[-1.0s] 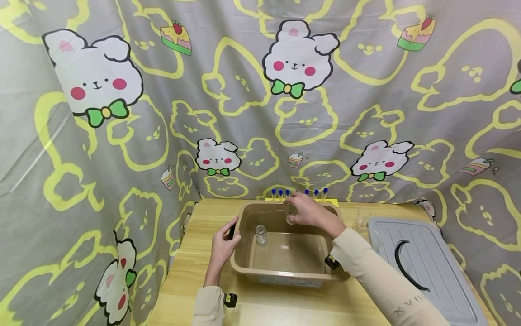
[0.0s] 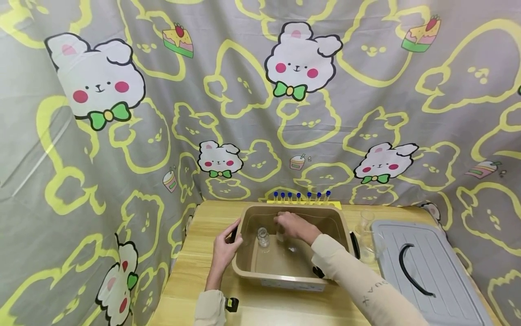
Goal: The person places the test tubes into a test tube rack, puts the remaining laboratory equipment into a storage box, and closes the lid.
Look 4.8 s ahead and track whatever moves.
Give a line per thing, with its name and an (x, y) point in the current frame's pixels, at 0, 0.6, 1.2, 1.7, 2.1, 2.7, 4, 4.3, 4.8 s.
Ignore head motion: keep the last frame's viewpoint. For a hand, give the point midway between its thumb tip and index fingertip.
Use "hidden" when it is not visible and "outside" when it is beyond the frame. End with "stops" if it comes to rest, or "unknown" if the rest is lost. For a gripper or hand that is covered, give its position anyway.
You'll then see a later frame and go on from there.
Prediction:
right hand: (280, 232) (278, 238) (278, 239) (278, 236) (280, 227) (298, 221) (365, 230) (368, 237) (369, 241)

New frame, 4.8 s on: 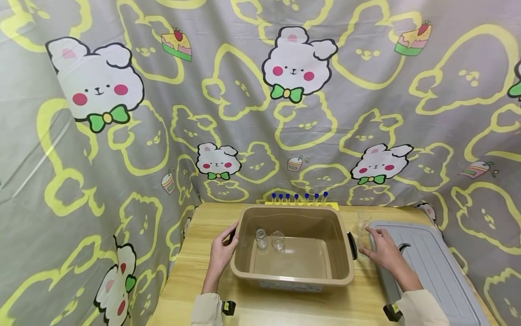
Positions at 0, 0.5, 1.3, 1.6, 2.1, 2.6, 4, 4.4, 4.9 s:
large glass beaker: (366, 244) (366, 243) (374, 242) (376, 238) (376, 229) (358, 223) (305, 227) (303, 229) (300, 234)
right hand: (366, 241) (364, 242) (374, 241) (377, 236) (377, 225) (359, 218) (302, 222) (300, 225) (299, 230)

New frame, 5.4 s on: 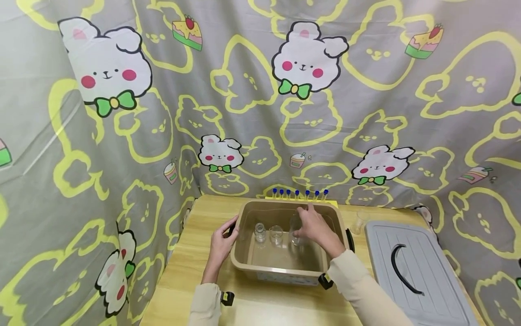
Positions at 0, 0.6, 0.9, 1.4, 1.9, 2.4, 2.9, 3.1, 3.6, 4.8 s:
right hand: (296, 225) (293, 224) (293, 226) (294, 230) (293, 229) (292, 227) (293, 231) (292, 231) (297, 220) (348, 223)

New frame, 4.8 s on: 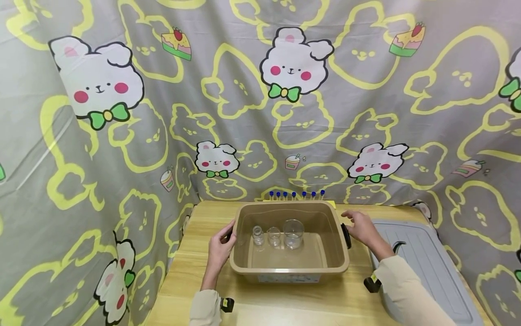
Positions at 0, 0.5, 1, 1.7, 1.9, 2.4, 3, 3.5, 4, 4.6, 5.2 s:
round glass alcohol lamp: hidden hidden hidden (354, 240) (356, 238) (365, 232) (362, 213) (325, 209) (299, 218) (278, 232) (268, 241)
right hand: (345, 222) (344, 233) (343, 237) (356, 238) (359, 236) (372, 227) (368, 205) (329, 201) (295, 211) (274, 226) (265, 238)

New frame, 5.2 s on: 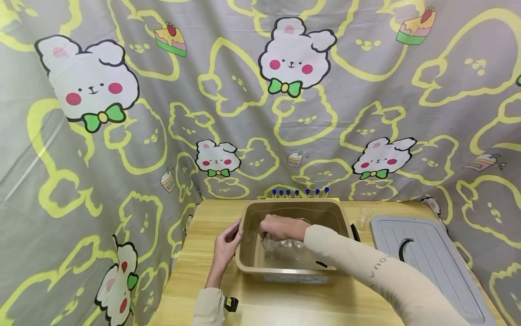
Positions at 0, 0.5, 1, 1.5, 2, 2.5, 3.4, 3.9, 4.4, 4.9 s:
round glass alcohol lamp: (270, 243) (267, 246) (266, 249) (266, 253) stops
right hand: (268, 238) (266, 242) (267, 245) (267, 249) (267, 246) (272, 236) (309, 199) (352, 190) (359, 205) (363, 211)

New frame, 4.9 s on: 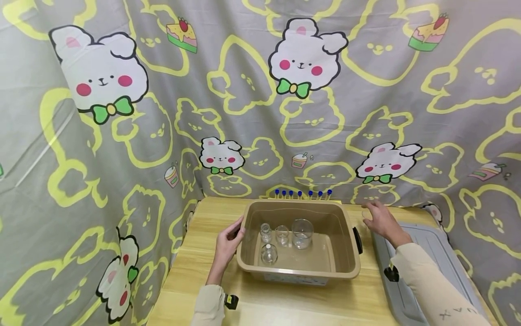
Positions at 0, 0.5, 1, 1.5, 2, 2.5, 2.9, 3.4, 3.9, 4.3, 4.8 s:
conical glass measuring cup: (367, 217) (368, 218) (368, 218) (371, 212) (372, 201) (364, 193) (341, 199) (322, 211) (302, 226) (292, 232) (287, 241)
right hand: (365, 214) (368, 215) (366, 216) (369, 209) (372, 197) (365, 184) (346, 192) (323, 206) (299, 224) (290, 231) (287, 238)

